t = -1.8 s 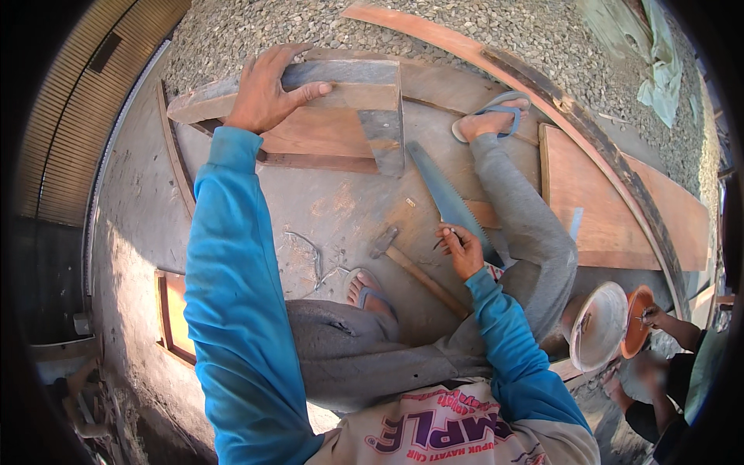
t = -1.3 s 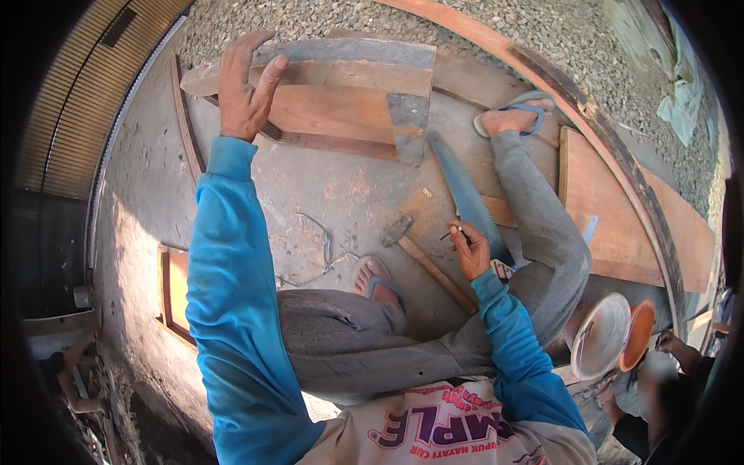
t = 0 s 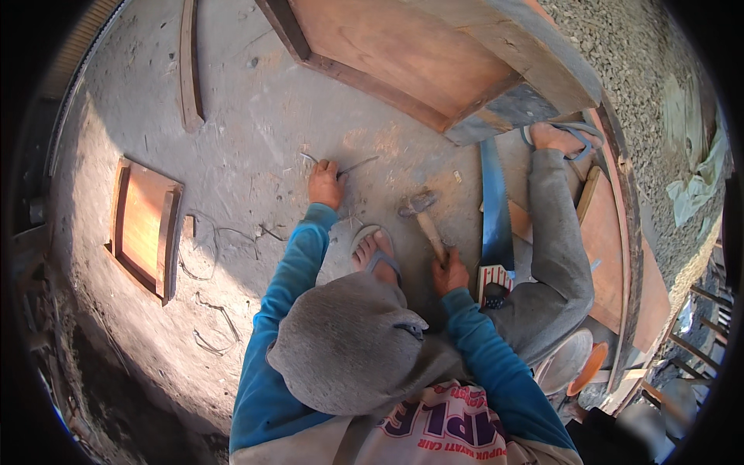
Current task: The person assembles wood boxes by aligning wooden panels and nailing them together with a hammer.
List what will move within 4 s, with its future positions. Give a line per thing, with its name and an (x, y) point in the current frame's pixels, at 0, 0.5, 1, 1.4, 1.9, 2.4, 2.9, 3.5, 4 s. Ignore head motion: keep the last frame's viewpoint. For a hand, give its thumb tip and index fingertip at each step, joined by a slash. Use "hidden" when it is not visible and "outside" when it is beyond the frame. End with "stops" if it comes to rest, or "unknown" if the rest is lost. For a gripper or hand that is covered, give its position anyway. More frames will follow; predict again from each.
wooden-handled ball-peen hammer: (429, 230) (410, 216) (394, 180) (402, 177) (387, 190) (390, 175) (408, 198) (388, 174) (394, 189)
right hand: (433, 259)/(446, 253) (413, 243)/(421, 244) (396, 204)/(405, 209) (402, 203)/(409, 208) (391, 210)/(401, 209) (394, 202)/(401, 201) (403, 225)/(409, 224) (388, 203)/(395, 204) (396, 215)/(403, 213)

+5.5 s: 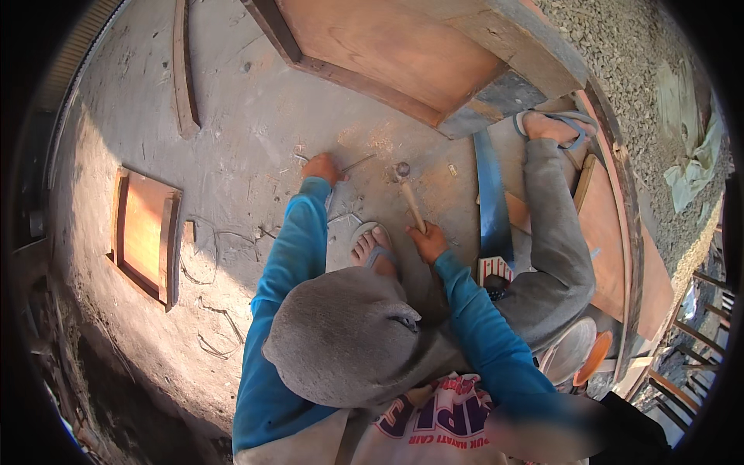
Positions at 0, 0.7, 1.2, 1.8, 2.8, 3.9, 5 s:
wooden-handled ball-peen hammer: (412, 200) (417, 203) (458, 214) (654, 345) (422, 213) (694, 122) hidden
long metal nail: (358, 163) (349, 150) (420, 2) (591, 45) (605, 17) (586, 20) (601, 22)
left hand: (344, 177)/(334, 170) (340, 126)/(332, 130) outside outside (561, 6)/(558, 10) (572, 22)/(575, 27) (571, 32)/(569, 35)
right hand: (406, 226)/(411, 232) (403, 219)/(406, 220) (432, 225)/(439, 214) (603, 457)/(629, 434) (417, 237)/(428, 227) (713, 213)/(707, 186) unknown

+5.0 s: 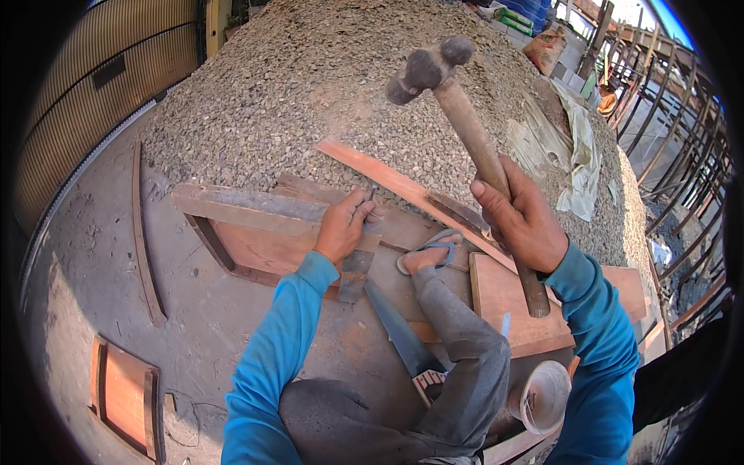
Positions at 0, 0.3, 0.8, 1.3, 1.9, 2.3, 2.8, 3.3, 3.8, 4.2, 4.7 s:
wooden-handled ball-peen hammer: (471, 134) (446, 201) (446, 197) (562, 89) (600, 67) (481, 181) (435, 215) (498, 112) (565, 102) (481, 130) (450, 218)
long metal nail: (370, 194) (367, 198) (373, 199) (364, 218) stops
left hand: (371, 203)/(373, 205) (374, 202)/(377, 204) (374, 204)/(376, 208) (330, 196)/(323, 203) (332, 198)/(323, 205) (331, 196)/(323, 201) (335, 196)/(326, 202) (329, 203)/(324, 207) (336, 196)/(329, 202) (326, 195)/(319, 199) (334, 197)/(329, 199)
right hand: (468, 202)/(475, 200) (454, 226)/(462, 226) (454, 227)/(456, 226) (532, 132)/(528, 143) (571, 54)/(563, 75) (490, 213)/(495, 220) (446, 239)/(453, 243) (500, 144)/(497, 162) (560, 14)/(549, 33) (504, 175)/(506, 183) (467, 242)/(476, 248)

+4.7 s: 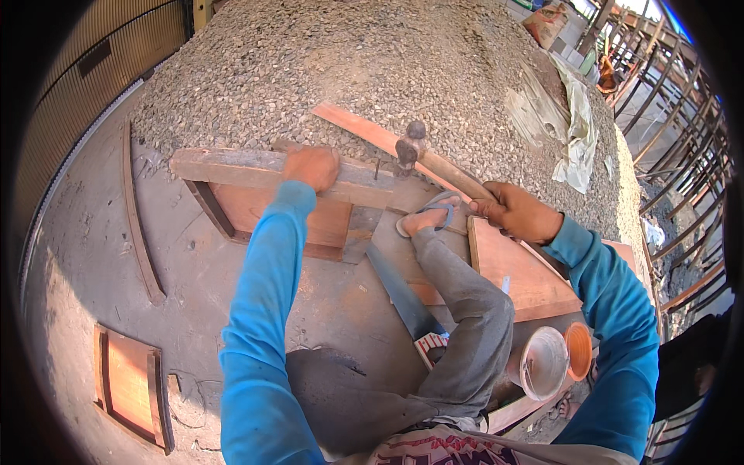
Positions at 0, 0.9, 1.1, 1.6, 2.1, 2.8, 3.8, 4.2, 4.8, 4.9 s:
large wood-framed plywood panel: (277, 203) (275, 206) (275, 206) (290, 200) (273, 208) (294, 201) (293, 206) (299, 204) (305, 206) (298, 208)
wooden-handled ball-peen hammer: (453, 177) (575, 94) (465, 111) (604, 75) (591, 117) (621, 96) (454, 183) (600, 95) (623, 116) (438, 201)
left hand: (332, 157)/(326, 161) (326, 159)/(323, 160) (337, 155)/(328, 162) (343, 153)/(333, 161) (335, 152)/(325, 159) (347, 152)/(336, 160) (340, 153)/(329, 162) (350, 155)/(340, 162) (349, 157)/(339, 164) (339, 166)/(336, 170)
right hand: (472, 199)/(479, 207) (574, 17)/(567, 34) (485, 146)/(485, 153) (638, 15)/(629, 23) (612, 61)/(592, 54) (649, 26)/(629, 22) (480, 208)/(486, 205) (647, 68)/(631, 39) (658, 91)/(639, 78) (489, 210)/(492, 206)

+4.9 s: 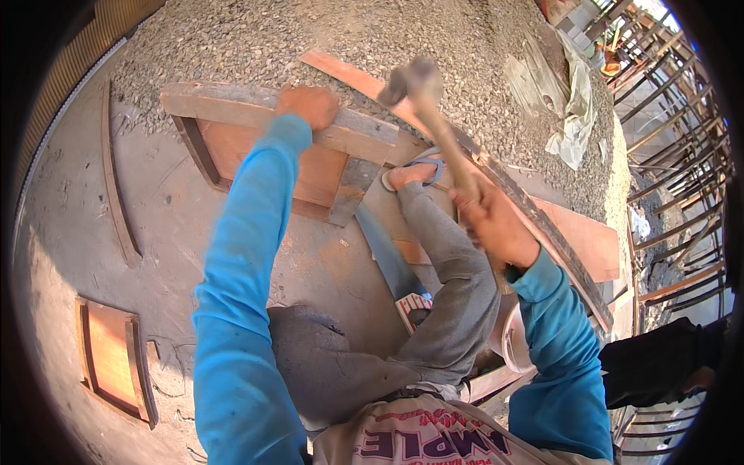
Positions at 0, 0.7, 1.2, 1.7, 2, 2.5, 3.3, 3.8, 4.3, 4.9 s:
large wood-framed plywood panel: (277, 150) (282, 151) (266, 153) (297, 159) (302, 153) (287, 159) (270, 162) (290, 150) (265, 148) (289, 166)
wooden-handled ball-peen hammer: (442, 139) (442, 151) (637, 132) (387, 259) (335, 296) (344, 304) stops
left hand: (325, 107)/(321, 111) (334, 94)/(322, 103) (330, 97)/(316, 106) (334, 98)/(322, 101) (334, 97)/(321, 98) (335, 115)/(321, 120) (191, 147)/(181, 150) (275, 198)/(262, 196) (298, 235)/(296, 243) (288, 219)/(290, 221)
right hand: (496, 160)/(496, 157) (457, 200)/(462, 205) (591, 129)/(576, 149) (398, 308)/(400, 296) (360, 322)/(359, 311) (376, 253)/(397, 231) (363, 173)/(387, 140) (370, 152)/(387, 121) (297, 147)/(313, 104) (389, 188)/(396, 135)

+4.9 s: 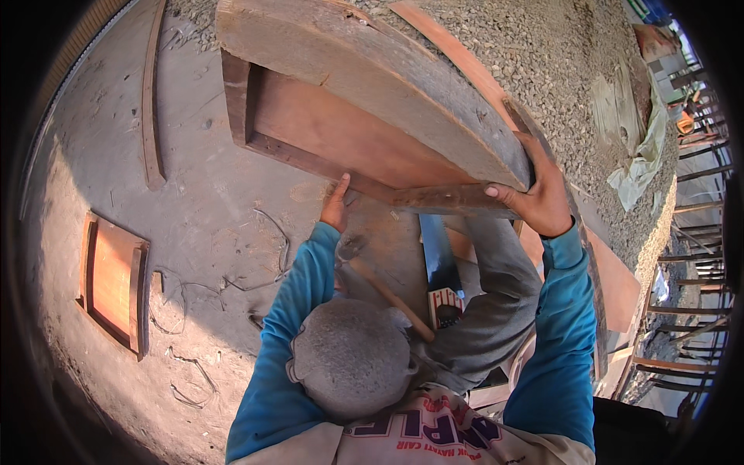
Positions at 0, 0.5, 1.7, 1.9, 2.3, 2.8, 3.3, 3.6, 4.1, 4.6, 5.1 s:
large wood-framed plywood panel: (366, 122) (404, 96) (287, 113) (315, 92) (349, 94) (358, 105) (340, 116) (333, 112) (335, 106) (275, 144) (289, 119)
wooden-handled ball-peen hammer: (379, 282) (379, 282) (379, 282) (379, 282) (379, 282) (355, 271) (443, 225) (404, 227) (458, 191) (367, 94) (373, 160)
left hand: (345, 176)/(344, 176) (256, 166)/(256, 148) (300, 52)/(245, 51) (316, 38)/(263, 33) (377, 52)/(354, 45) (413, 92)/(366, 99) (383, 93)/(351, 112) (392, 92)/(351, 106) (384, 83)/(359, 103) (297, 149)/(290, 175) (325, 86)/(305, 56)
right hand: (487, 193)/(511, 136) (537, 219)/(546, 185) (390, 162)/(367, 119) (327, 187)/(385, 134) (364, 164)/(405, 126) (356, 293)/(364, 274) (426, 250)/(420, 246) (386, 244)/(383, 233) (446, 199)/(432, 195) (376, 133)/(378, 126) (382, 196)/(376, 188)

